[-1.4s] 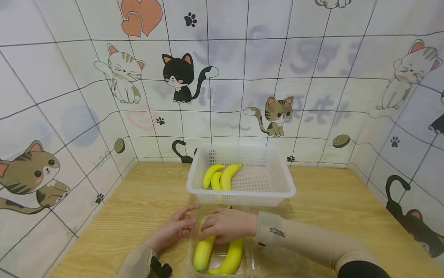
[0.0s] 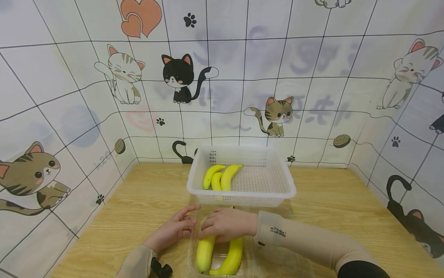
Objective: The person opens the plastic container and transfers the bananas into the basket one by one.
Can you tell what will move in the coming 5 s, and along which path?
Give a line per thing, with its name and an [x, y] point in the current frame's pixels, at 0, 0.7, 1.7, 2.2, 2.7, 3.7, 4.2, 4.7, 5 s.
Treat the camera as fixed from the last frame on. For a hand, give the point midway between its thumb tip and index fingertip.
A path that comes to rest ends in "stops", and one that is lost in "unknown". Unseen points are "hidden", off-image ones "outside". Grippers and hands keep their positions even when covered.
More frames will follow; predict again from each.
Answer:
yellow banana with dark tip: [207, 243] [208, 241] [207, 240] [206, 239] [207, 238] [207, 235] [208, 232] [207, 230] [207, 224]
right hand: [209, 240] [210, 235] [208, 234] [208, 232] [209, 232] [209, 229] [209, 227] [209, 223] [208, 218]

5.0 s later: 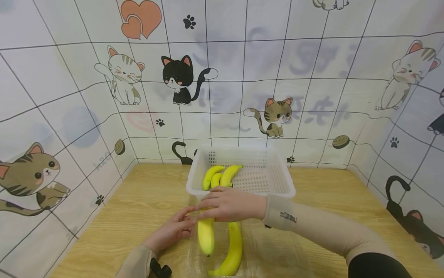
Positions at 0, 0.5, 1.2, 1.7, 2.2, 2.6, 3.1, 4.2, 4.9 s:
yellow banana with dark tip: [206, 225] [207, 220] [209, 214] [211, 206] [215, 197] [219, 188] [224, 180] [228, 172] [230, 176]
right hand: [208, 219] [209, 214] [209, 207] [214, 201] [217, 192] [222, 184] [227, 176] [231, 168] [232, 172]

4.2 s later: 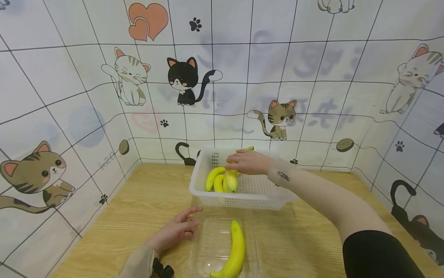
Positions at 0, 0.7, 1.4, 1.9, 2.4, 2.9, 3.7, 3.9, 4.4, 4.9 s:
yellow banana with dark tip: [232, 173] [233, 178] [234, 182] [237, 184] [238, 186] [237, 186] [240, 181] stops
right hand: [235, 169] [235, 174] [235, 181] [237, 185] [237, 187] [239, 189] [241, 175] [241, 171] [236, 184] [230, 229]

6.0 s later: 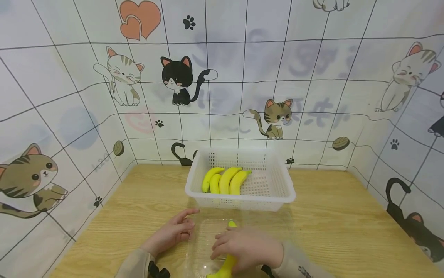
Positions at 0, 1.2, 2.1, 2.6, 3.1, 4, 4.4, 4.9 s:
yellow banana with green tip: [231, 259] [227, 252] [216, 249] [215, 235] [223, 241] [213, 244] stops
right hand: [224, 267] [233, 247] [222, 249] [218, 241] [212, 228] [205, 234] [206, 239] [208, 239]

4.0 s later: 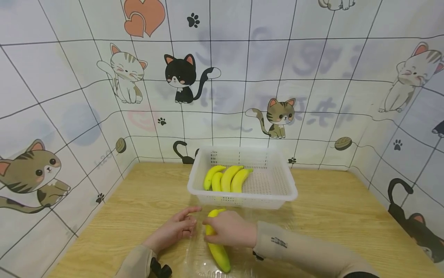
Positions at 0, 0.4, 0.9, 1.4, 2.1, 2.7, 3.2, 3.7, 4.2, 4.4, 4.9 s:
right hand: [207, 232] [208, 237] [210, 237] [218, 233] [218, 246] [217, 248] [215, 246] [216, 246] [216, 243] stops

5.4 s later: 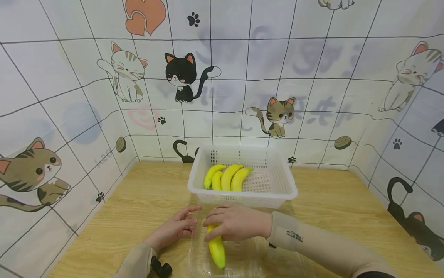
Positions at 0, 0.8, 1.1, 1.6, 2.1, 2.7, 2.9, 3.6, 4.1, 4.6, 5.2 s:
yellow banana with green tip: [214, 240] [215, 239] [216, 237] [217, 232] [218, 226] [219, 220] [219, 218] [221, 207] [224, 199] [228, 190] [234, 182]
right hand: [215, 239] [215, 238] [217, 235] [217, 231] [219, 225] [219, 220] [220, 217] [223, 209] [224, 202] [230, 193] [236, 184]

